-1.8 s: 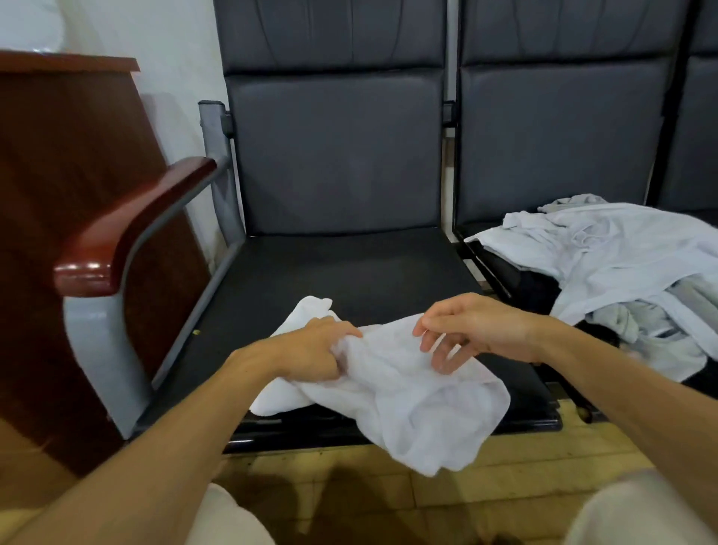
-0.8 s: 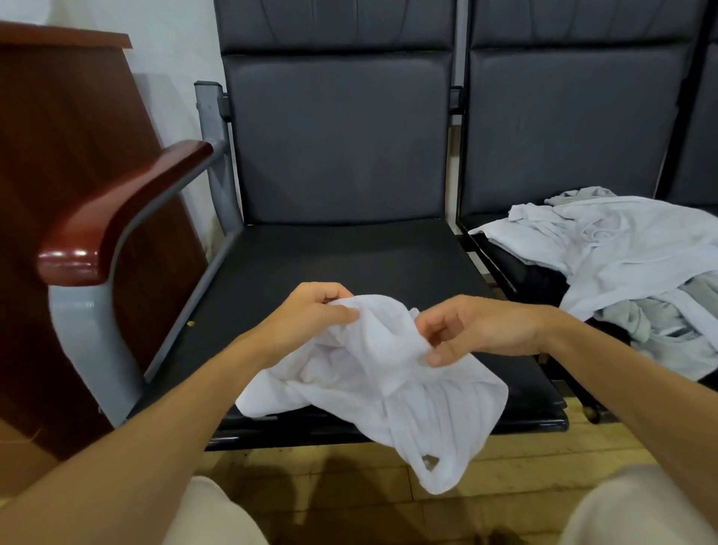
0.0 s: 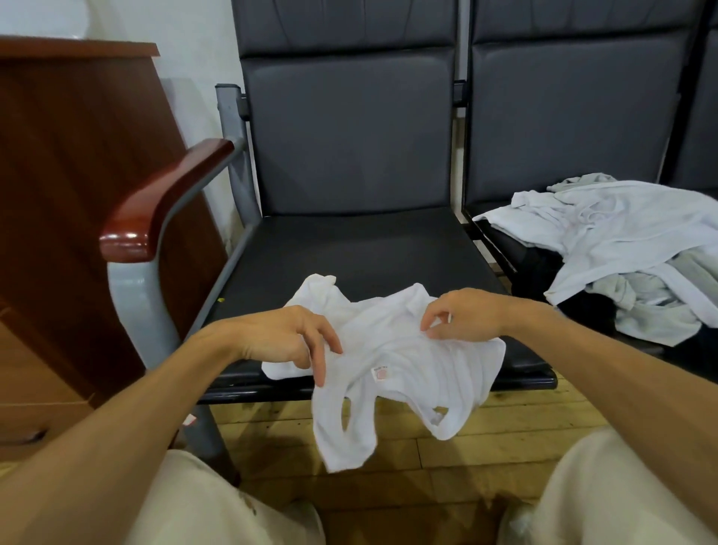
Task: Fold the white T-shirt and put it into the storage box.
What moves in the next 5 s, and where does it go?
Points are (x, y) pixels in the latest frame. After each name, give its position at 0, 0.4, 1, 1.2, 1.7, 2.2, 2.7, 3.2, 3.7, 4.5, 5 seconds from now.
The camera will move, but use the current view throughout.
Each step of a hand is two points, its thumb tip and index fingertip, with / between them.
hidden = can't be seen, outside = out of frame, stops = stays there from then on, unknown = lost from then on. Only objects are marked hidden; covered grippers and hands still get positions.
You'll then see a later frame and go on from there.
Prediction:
white sleeveless T-shirt: (381, 360) (394, 348) (391, 348) (393, 349) (386, 345) (385, 347) (376, 340) (372, 350) (379, 353) (390, 350) (385, 350)
left hand: (307, 366)/(327, 383) (324, 341)/(354, 328) (324, 328)/(340, 327) (322, 328)/(335, 327) (322, 326)/(332, 321) (328, 289)/(338, 291) (291, 261)/(298, 254) (299, 269)/(308, 270) (429, 331)/(412, 324) (365, 277)/(375, 283) (345, 287)/(344, 286)
right hand: (425, 333)/(417, 334) (488, 282)/(473, 277) (456, 332)/(438, 325) (448, 320)/(440, 324) (432, 271)/(427, 279) (436, 283)/(430, 291) (435, 279)/(429, 284) (430, 309)/(418, 319) (437, 289)/(415, 287) (458, 296)/(433, 293) (444, 300)/(438, 291)

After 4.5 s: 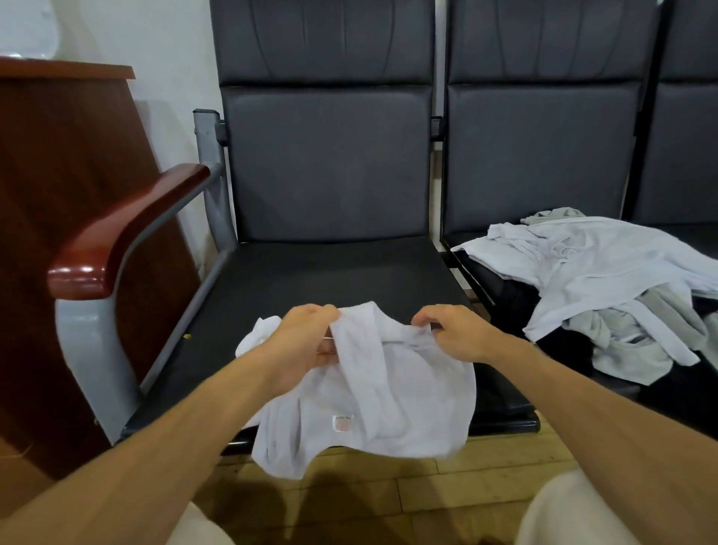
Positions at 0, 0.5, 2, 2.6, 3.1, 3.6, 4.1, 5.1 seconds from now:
white sleeveless T-shirt: (368, 391) (363, 390) (361, 396) (383, 401) (375, 398) (374, 384) (382, 387) (372, 381)
left hand: (343, 314)/(353, 321) (322, 324)/(320, 322) (293, 331)/(316, 333) (381, 364)/(397, 368) (297, 343)/(329, 331) (275, 328)/(290, 314) (284, 378)/(309, 347) (254, 326)/(252, 325)
right hand: (438, 331)/(413, 328) (424, 335)/(418, 325) (402, 354)/(376, 345) (421, 336)/(414, 332) (436, 326)/(431, 327) (456, 285)/(444, 285) (455, 283)/(452, 287) (449, 291)/(448, 294)

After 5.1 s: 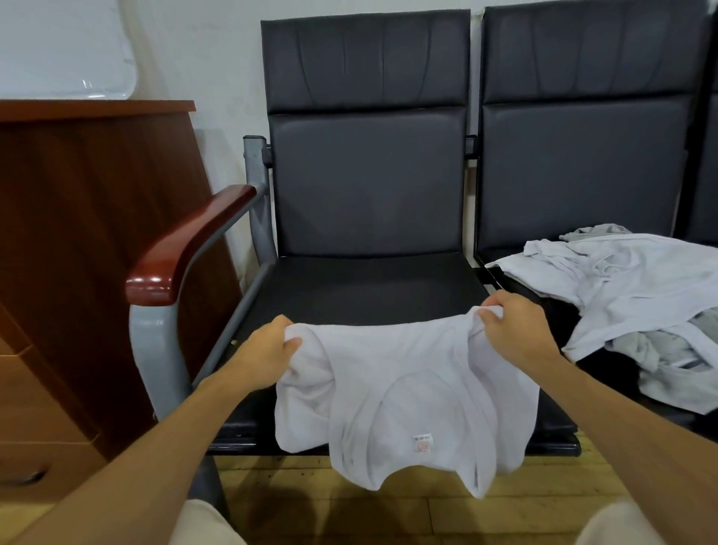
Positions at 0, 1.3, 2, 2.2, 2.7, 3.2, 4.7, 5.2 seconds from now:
white sleeveless T-shirt: (406, 393) (405, 398) (405, 404) (405, 405) (407, 409) (409, 408) (423, 402) (420, 398)
left hand: (296, 335)/(294, 333) (315, 334)/(306, 329) (307, 331)/(298, 336) (317, 329)/(318, 319) (441, 335)/(446, 339) (464, 348)/(463, 353) (475, 324)/(473, 324) (461, 326)/(454, 312)
right hand: (484, 308)/(483, 310) (481, 343)/(484, 333) (482, 363)/(471, 337) (485, 356)/(483, 349) (484, 375)/(484, 366) (507, 373)/(501, 364) (514, 336)/(512, 330) (503, 313)/(522, 323)

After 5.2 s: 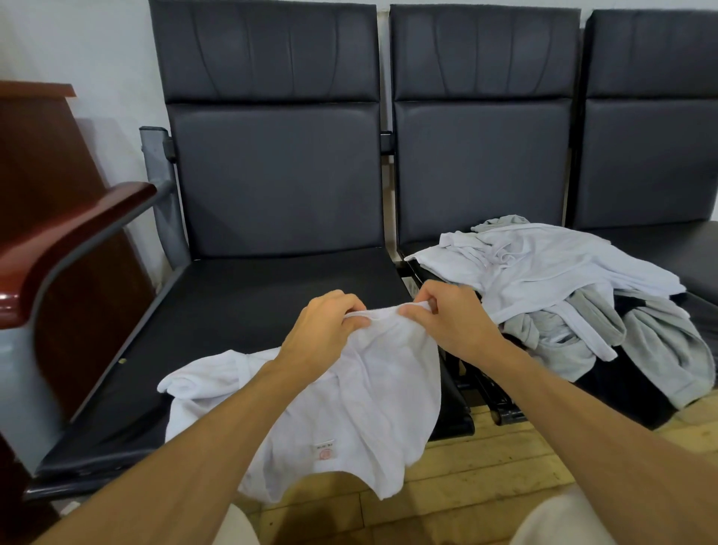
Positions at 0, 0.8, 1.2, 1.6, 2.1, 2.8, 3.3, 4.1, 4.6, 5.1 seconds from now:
white sleeveless T-shirt: (325, 399) (326, 409) (321, 410) (322, 406) (320, 403) (280, 392) (225, 183) (262, 389) (267, 415) (294, 388)
left hand: (366, 321)/(361, 307) (346, 322)/(353, 316) (183, 330)/(199, 329) (208, 365)/(213, 365) (203, 330)/(207, 332) (209, 279)/(220, 295) unknown
right hand: (402, 306)/(418, 314) (375, 332)/(384, 337) (375, 324)/(367, 328) (363, 312)/(364, 319) (389, 308)/(390, 317) (337, 239)/(323, 245) outside (467, 170)/(429, 176) (387, 230)/(407, 237) (380, 262)/(369, 257)

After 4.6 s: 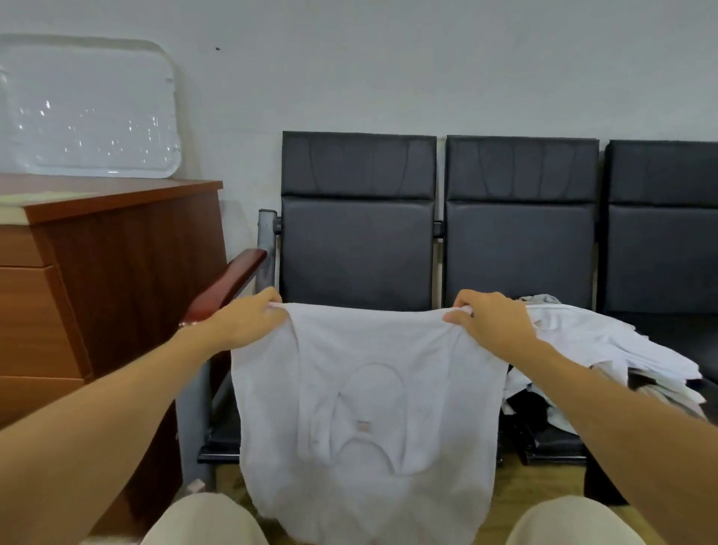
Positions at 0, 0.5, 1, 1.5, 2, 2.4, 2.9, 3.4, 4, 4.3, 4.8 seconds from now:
white sleeveless T-shirt: (368, 416) (368, 411) (364, 392) (370, 393) (373, 390) (375, 389) (372, 366) (371, 366) (363, 374) (366, 393) (373, 367)
left hand: (286, 307)/(280, 309) (303, 322)/(301, 328) (313, 311)/(308, 310) (332, 368)/(338, 358) (361, 447)/(342, 434) (336, 441)/(343, 438) (333, 382)/(329, 384) (280, 365)/(287, 367) (299, 378)/(294, 385) (294, 378)/(297, 383) (291, 309)/(295, 308)
right hand: (446, 308)/(459, 313) (433, 326)/(425, 321) (406, 308)/(403, 307) (397, 354)/(388, 344) (419, 455)/(425, 435) (425, 441)/(419, 430) (428, 377)/(435, 381) (464, 363)/(456, 362) (427, 376)/(422, 386) (425, 389)/(418, 389) (447, 325)/(433, 313)

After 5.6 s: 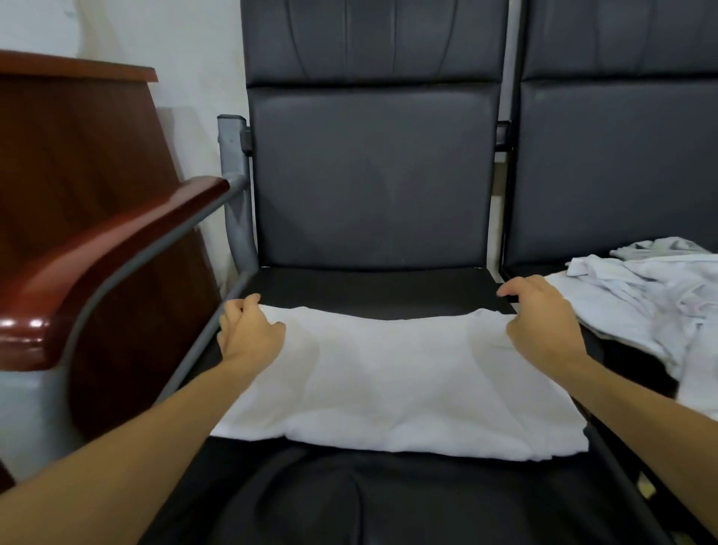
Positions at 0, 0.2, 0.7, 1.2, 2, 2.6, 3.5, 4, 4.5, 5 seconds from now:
white sleeveless T-shirt: (398, 382) (394, 380) (386, 407) (377, 407) (392, 460) (463, 452) (505, 467) (488, 458) (505, 477) (492, 467)
left hand: (273, 322)/(255, 293) (325, 379)/(326, 342) (311, 445)/(343, 425) (250, 387)/(239, 358) (257, 408)/(254, 416) (408, 333)/(413, 327) (517, 490)/(512, 466) outside/(485, 487) (455, 482)/(472, 481) (448, 463)/(464, 460)
right hand: (524, 320)/(500, 294) (475, 370)/(456, 361) (485, 386)/(486, 377) (430, 414)/(430, 376) (432, 457)/(443, 451) (563, 397)/(525, 366) (590, 406)/(574, 406) (573, 463)/(597, 428) (606, 455)/(622, 445) (592, 435)/(587, 440)

